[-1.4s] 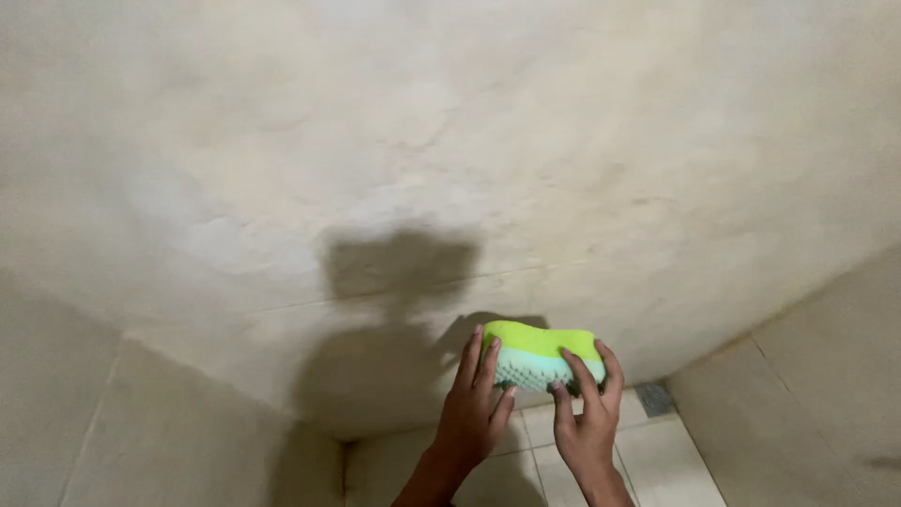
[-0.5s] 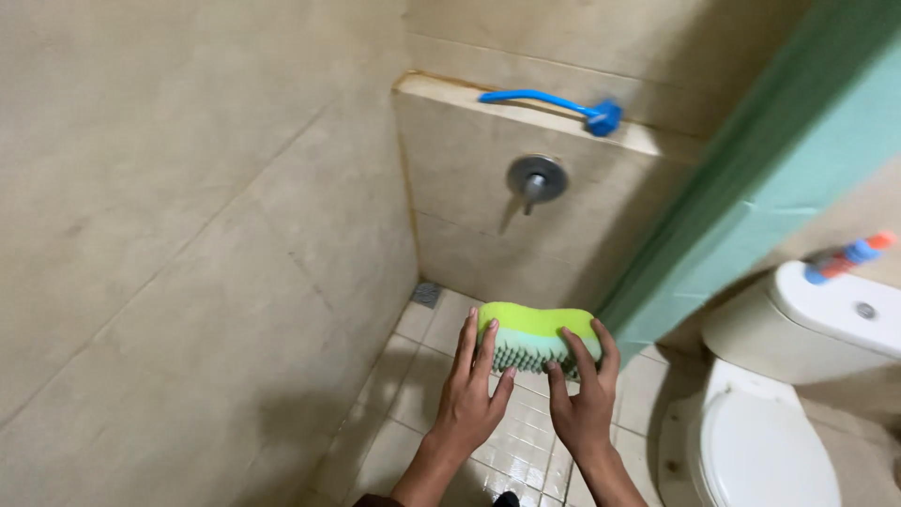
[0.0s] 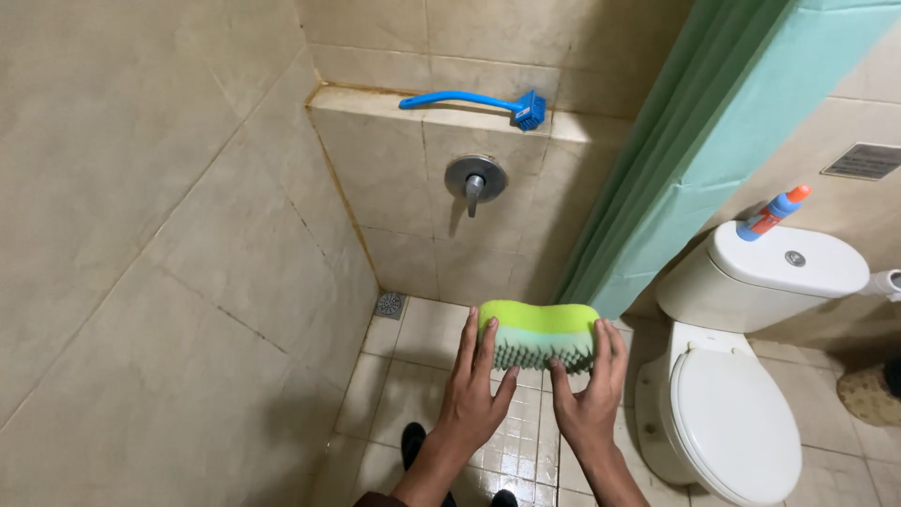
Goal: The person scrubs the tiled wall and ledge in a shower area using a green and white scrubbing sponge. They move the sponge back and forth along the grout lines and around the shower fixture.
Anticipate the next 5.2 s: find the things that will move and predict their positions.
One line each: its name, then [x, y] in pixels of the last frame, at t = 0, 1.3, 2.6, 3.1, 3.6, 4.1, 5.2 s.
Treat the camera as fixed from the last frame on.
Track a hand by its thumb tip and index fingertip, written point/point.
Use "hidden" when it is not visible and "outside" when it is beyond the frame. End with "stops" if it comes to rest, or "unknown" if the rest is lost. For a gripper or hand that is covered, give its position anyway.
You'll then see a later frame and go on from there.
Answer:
green and white scrubbing sponge: [538, 335] [472, 153] [408, 135] [394, 132] [448, 136] [505, 147] [454, 138]
left hand: [514, 369]/[492, 319] [460, 181]/[453, 136] [391, 152]/[386, 121] [378, 146]/[377, 121] [436, 154]/[434, 126] [496, 161]/[497, 137] [435, 159]/[438, 132]
right hand: [557, 361]/[598, 321] [485, 170]/[491, 149] [421, 157]/[425, 132] [410, 157]/[402, 129] [463, 158]/[457, 129] [526, 173]/[523, 143] [463, 157]/[467, 133]

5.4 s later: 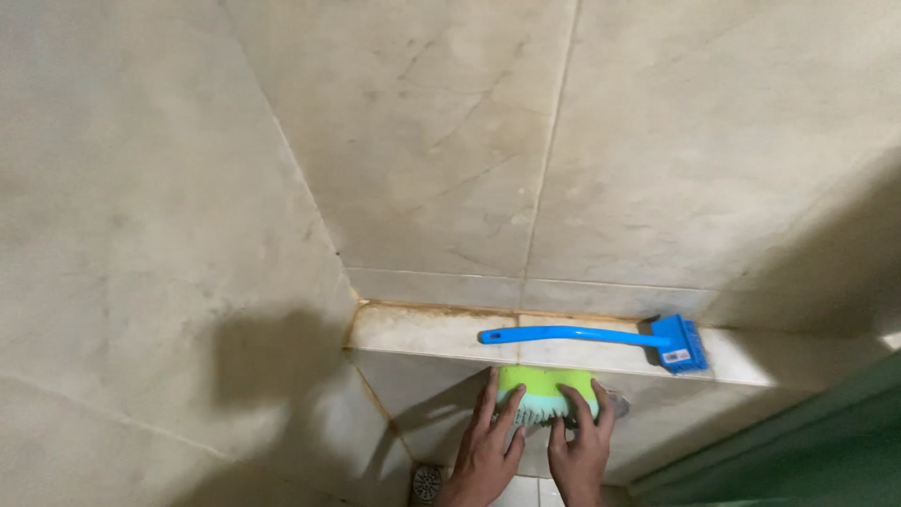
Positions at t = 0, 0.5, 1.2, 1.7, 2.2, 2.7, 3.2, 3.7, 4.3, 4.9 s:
green and white scrubbing sponge: [545, 396] [533, 395] [630, 404] [682, 412] [649, 407] [564, 397] [505, 397] [569, 398] [662, 406] [665, 407]
left hand: [523, 434]/[520, 386] [511, 429]/[507, 384] [614, 437]/[607, 392] [671, 449]/[663, 404] [633, 446]/[627, 398] [545, 437]/[538, 389] [486, 435]/[477, 387] [551, 434]/[539, 386] [647, 442]/[637, 395] [647, 443]/[643, 396]
right hand: [560, 418]/[564, 389] [550, 421]/[550, 391] [651, 430]/[650, 400] [703, 433]/[704, 404] [664, 430]/[669, 400] [581, 420]/[585, 389] [520, 417]/[522, 387] [587, 420]/[588, 390] [679, 430]/[681, 400] [683, 432]/[686, 399]

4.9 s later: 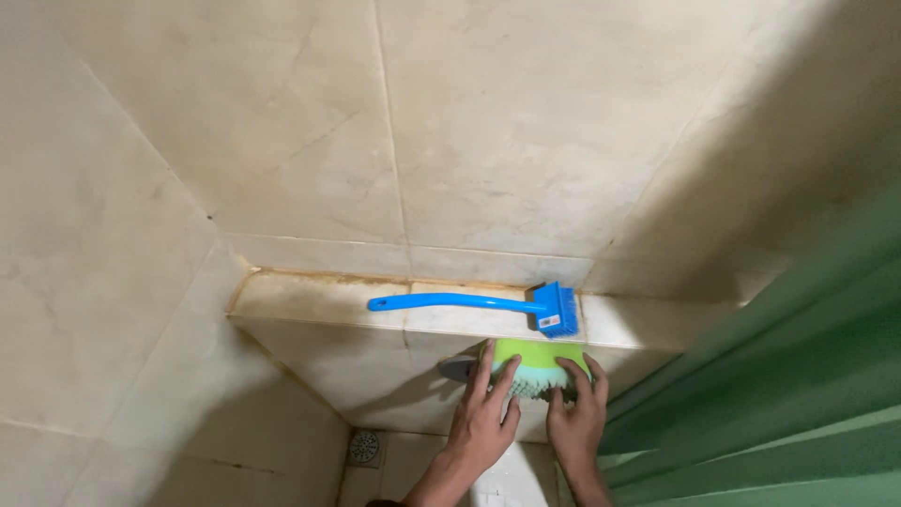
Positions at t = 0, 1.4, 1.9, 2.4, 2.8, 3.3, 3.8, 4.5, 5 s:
green and white scrubbing sponge: [539, 368] [437, 361] [515, 366] [560, 370] [551, 368] [473, 362] [420, 357] [424, 359] [498, 363]
left hand: [517, 401]/[516, 357] [414, 392]/[402, 342] [495, 397]/[483, 348] [542, 402]/[531, 354] [524, 405]/[519, 354] [447, 395]/[439, 346] [395, 391]/[386, 341] [405, 387]/[391, 341] [476, 395]/[464, 346]
right hand: [557, 391]/[561, 361] [459, 382]/[456, 354] [537, 385]/[536, 358] [582, 393]/[596, 353] [571, 390]/[592, 349] [494, 384]/[511, 344] [444, 377]/[455, 342] [449, 380]/[461, 342] [521, 384]/[536, 348]

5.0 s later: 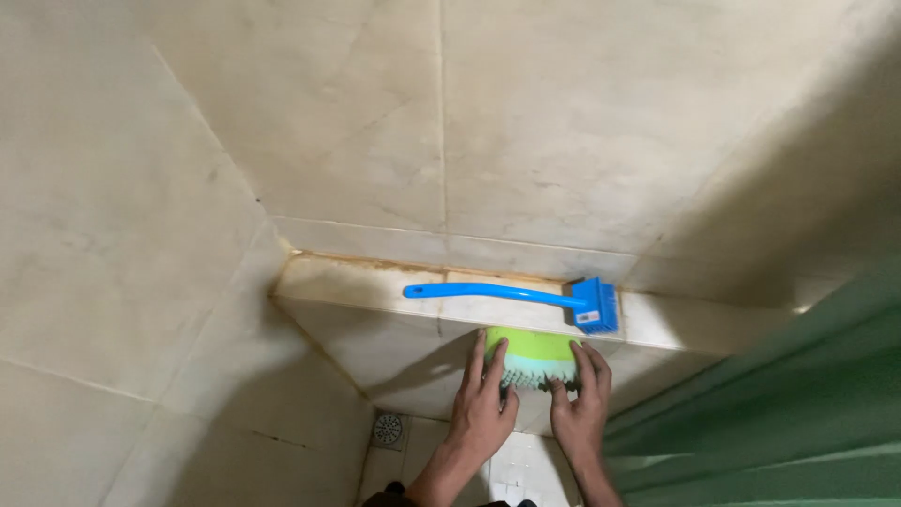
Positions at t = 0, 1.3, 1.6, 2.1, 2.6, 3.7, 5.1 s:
green and white scrubbing sponge: [535, 358] [519, 357] [496, 351] [446, 344] [464, 349] [571, 362] [440, 347]
left hand: [512, 388]/[502, 339] [493, 386]/[485, 338] [467, 381]/[459, 333] [417, 372]/[407, 325] [441, 375]/[428, 329] [545, 393]/[534, 343] [415, 372]/[404, 323]
right hand: [557, 381]/[574, 345] [540, 380]/[560, 343] [519, 373]/[537, 338] [468, 367]/[485, 332] [489, 372]/[505, 335] [592, 386]/[610, 349] [463, 368]/[475, 332]

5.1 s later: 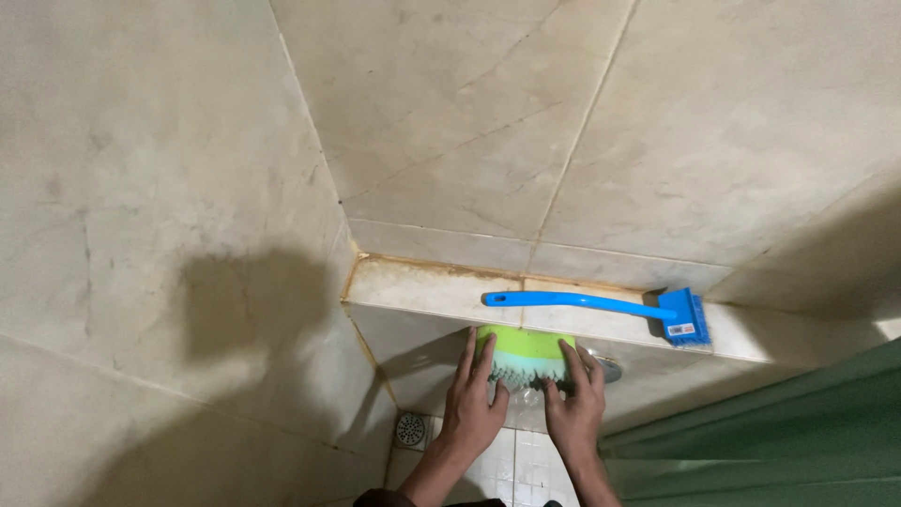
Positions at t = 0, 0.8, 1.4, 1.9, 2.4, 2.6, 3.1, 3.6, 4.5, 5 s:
green and white scrubbing sponge: [525, 358] [605, 366] [648, 372] [601, 365] [533, 355] [518, 354] [557, 360] [629, 375] [569, 373] [527, 365]
left hand: [500, 384]/[490, 333] [580, 393]/[570, 344] [624, 401]/[616, 352] [575, 393]/[568, 344] [508, 383]/[497, 335] [492, 382]/[482, 333] [530, 392]/[521, 337] [602, 403]/[598, 352] [542, 399]/[534, 351] [500, 391]/[491, 341]
right hand: [547, 379]/[562, 342] [625, 390]/[643, 353] [666, 398]/[686, 358] [619, 390]/[639, 353] [553, 380]/[572, 345] [536, 379]/[554, 343] [579, 383]/[594, 347] [650, 396]/[668, 361] [591, 393]/[607, 358] [547, 386]/[564, 350]

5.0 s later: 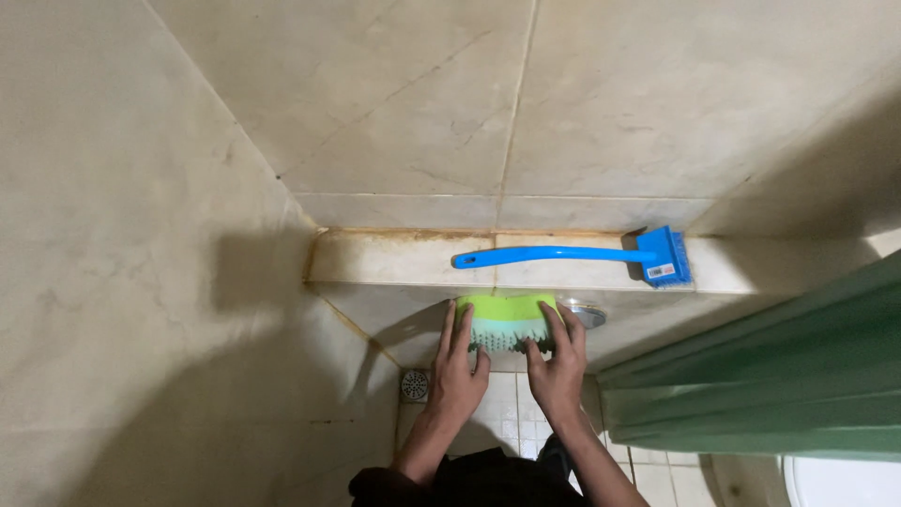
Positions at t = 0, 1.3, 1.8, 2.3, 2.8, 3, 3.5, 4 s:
green and white scrubbing sponge: [507, 323] [647, 324] [615, 324] [529, 320] [492, 321] [489, 324] [498, 336] [497, 316]
left hand: [482, 351]/[467, 303] [619, 362]/[617, 313] [583, 359]/[577, 310] [497, 353]/[487, 307] [461, 353]/[455, 310] [460, 356]/[453, 313] [471, 365]/[459, 321] [466, 354]/[453, 308]
right hand: [528, 341]/[543, 304] [669, 343]/[692, 312] [637, 342]/[661, 311] [551, 338]/[570, 309] [516, 342]/[530, 313] [512, 345]/[524, 318] [521, 354]/[538, 336] [525, 338]/[541, 314]

